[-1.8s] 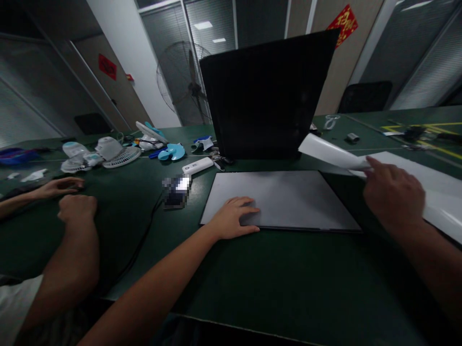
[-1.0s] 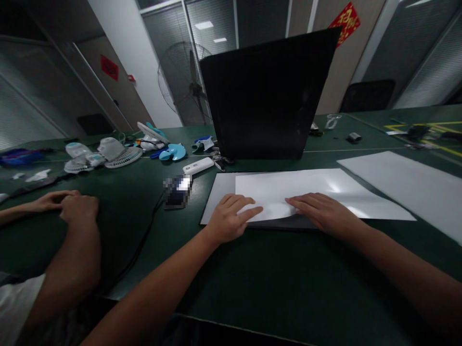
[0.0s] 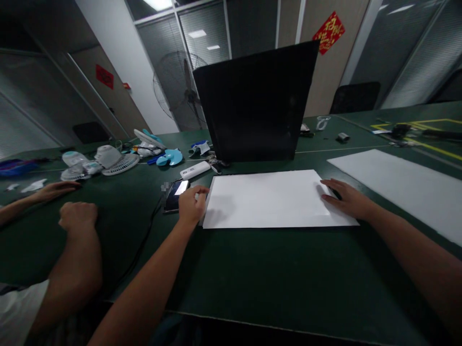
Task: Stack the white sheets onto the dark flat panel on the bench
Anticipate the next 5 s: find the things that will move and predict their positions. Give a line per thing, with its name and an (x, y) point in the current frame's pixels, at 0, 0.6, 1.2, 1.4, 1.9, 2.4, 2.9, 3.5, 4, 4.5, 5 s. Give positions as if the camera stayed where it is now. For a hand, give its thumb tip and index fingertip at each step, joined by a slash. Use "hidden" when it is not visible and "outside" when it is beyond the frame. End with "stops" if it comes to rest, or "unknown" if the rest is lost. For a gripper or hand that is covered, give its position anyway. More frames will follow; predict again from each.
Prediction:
translucent white sheet: (402, 184) (402, 184) (396, 184) (398, 184) (357, 166) (303, 193) (296, 197) (276, 201) (265, 202) stops
translucent white sheet: hidden hidden hidden hidden (372, 185) (372, 185) (372, 185) (372, 185) (372, 185) (372, 185) (399, 190)
left hand: (204, 195)/(211, 192) (218, 200)/(217, 189) (217, 199)/(217, 189) (217, 199)/(217, 188) (214, 201)/(216, 188) (215, 190)/(218, 190) (220, 202)/(220, 189) (220, 204)/(227, 193) (214, 205)/(224, 193) (217, 201)/(222, 193) (217, 200)/(222, 194)
right hand: (324, 195)/(321, 183) (361, 182)/(377, 175) (370, 185)/(374, 188) (377, 185)/(376, 186) (358, 175)/(360, 174) (298, 213)/(287, 208) (348, 182)/(359, 181) (370, 186)/(390, 189) (357, 184)/(375, 187) stops

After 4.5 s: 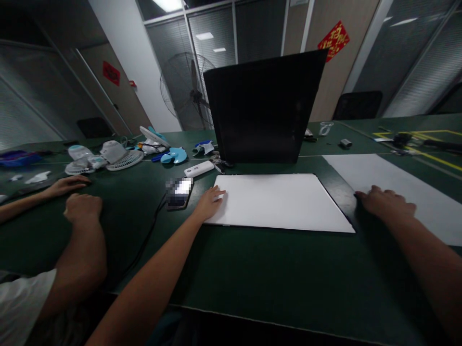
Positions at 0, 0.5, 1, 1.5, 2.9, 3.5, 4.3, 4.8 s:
translucent white sheet: (396, 190) (403, 191) (390, 172) (303, 181) (275, 199) stops
left hand: (220, 200)/(226, 192) (220, 199)/(225, 193) (220, 199)/(225, 193) (219, 196)/(219, 185) (219, 201)/(221, 187) (216, 199)/(220, 187) (214, 195)/(217, 187) (216, 199)/(222, 191)
right hand: (357, 188)/(372, 190) (358, 189)/(373, 191) (387, 178)/(394, 173) (321, 197)/(314, 186) (324, 192)/(330, 186) (327, 193)/(330, 191) (326, 198)/(326, 192) (323, 197)/(326, 193)

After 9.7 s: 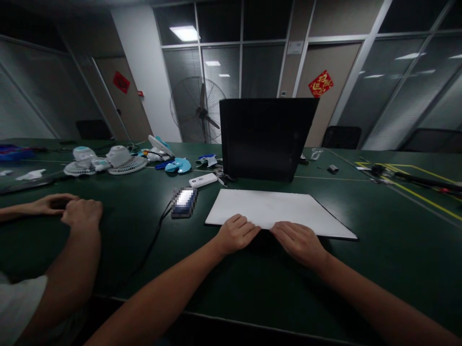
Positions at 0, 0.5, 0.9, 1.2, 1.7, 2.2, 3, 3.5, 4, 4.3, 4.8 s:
dark flat panel: (273, 211) (287, 213) (346, 219) (369, 224) (368, 221) (375, 208) (309, 233) (269, 226) (267, 221) stops
translucent white sheet: (273, 210) (287, 212) (342, 213) (351, 209) (364, 203) (368, 185) hidden hidden hidden hidden hidden
left hand: (257, 230)/(258, 229) (259, 235)/(268, 231) (233, 205)/(226, 188) (233, 209)/(227, 196) (232, 211)/(226, 200) (232, 211)/(227, 200) (224, 199)/(228, 203) (235, 214)/(236, 206) (233, 211)/(235, 205) stops
right hand: (277, 233)/(270, 230) (306, 234)/(293, 228) (380, 241)/(369, 231) (407, 239)/(406, 236) (397, 227)/(389, 226) (413, 209)/(408, 205) (332, 264)/(306, 251) (297, 213)/(292, 206) (329, 209)/(324, 205) (328, 209)/(325, 204) (326, 205)/(326, 203)

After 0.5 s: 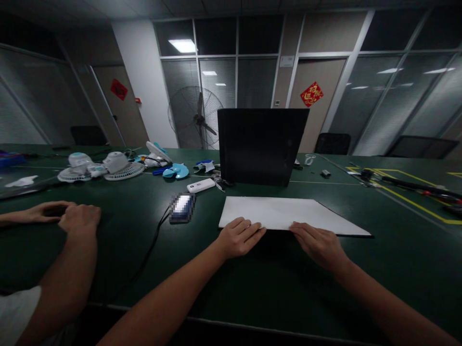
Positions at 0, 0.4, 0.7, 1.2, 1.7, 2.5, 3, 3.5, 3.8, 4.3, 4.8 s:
dark flat panel: (283, 215) (337, 220) (359, 225) (358, 222) (364, 210) (304, 233) (266, 229) (265, 224) stops
translucent white sheet: (283, 213) (333, 215) (341, 211) (353, 205) (356, 188) hidden hidden hidden hidden hidden hidden
left hand: (257, 238)/(266, 233) (232, 209)/(225, 193) (232, 213)/(226, 201) (231, 216)/(225, 204) (231, 215)/(225, 205) (223, 203)/(226, 207) (233, 219)/(235, 210) (231, 216)/(233, 210) stops
right hand: (301, 235)/(289, 230) (368, 239)/(359, 231) (392, 237)/(392, 235) (384, 227)/(378, 226) (397, 209)/(393, 206) (326, 263)/(301, 252) (293, 216)/(288, 210) (323, 212)/(319, 208) (322, 212)/(319, 207) (320, 208)/(320, 206) (321, 206)/(327, 202)

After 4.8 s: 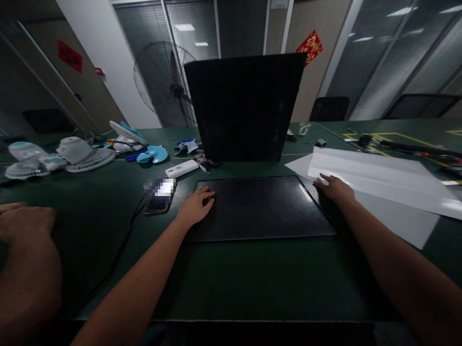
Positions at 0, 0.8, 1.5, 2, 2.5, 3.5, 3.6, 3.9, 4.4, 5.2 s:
glossy white sheet: (377, 179) (376, 183) (354, 173) (307, 191) (267, 207) (254, 208) stops
translucent white sheet: hidden hidden hidden hidden (356, 173) (356, 173) (356, 173) (359, 174) (356, 174) (332, 182)
left hand: (213, 199)/(215, 193) (213, 199)/(215, 193) (212, 200)/(214, 193) (211, 199)/(214, 193) (210, 202)/(211, 188) (208, 199)/(206, 190) stops
right hand: (315, 180)/(322, 175) (333, 174)/(334, 176) (360, 174)/(362, 177) (271, 205)/(265, 196) (280, 194)/(279, 194) (310, 184)/(319, 178) (310, 183)/(319, 180) (320, 180)/(320, 181) (341, 173)/(344, 173) (298, 183)/(297, 181)

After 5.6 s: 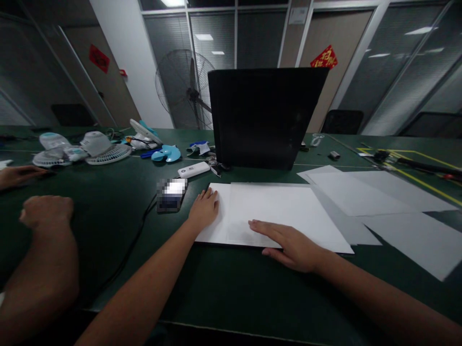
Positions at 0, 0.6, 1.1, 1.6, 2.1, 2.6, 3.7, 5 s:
translucent white sheet: (292, 213) (281, 219) (278, 214) (265, 215) (266, 215) (266, 215) (266, 215) hidden
translucent white sheet: (372, 190) (372, 190) (372, 190) (372, 190) (372, 190) (375, 192) (312, 206) (269, 215)
left hand: (216, 201)/(216, 192) (225, 202)/(216, 192) (223, 205)/(214, 190) (211, 203)/(215, 193) (220, 202)/(215, 195) (220, 202)/(214, 195) (220, 202)/(216, 192) (212, 202)/(214, 192)
right hand: (264, 252)/(249, 228) (283, 215)/(281, 210) (279, 218)/(277, 208) (279, 228)/(270, 215) (332, 198)/(342, 196) (333, 198)/(338, 200) (295, 206)/(292, 198) (305, 203)/(299, 197)

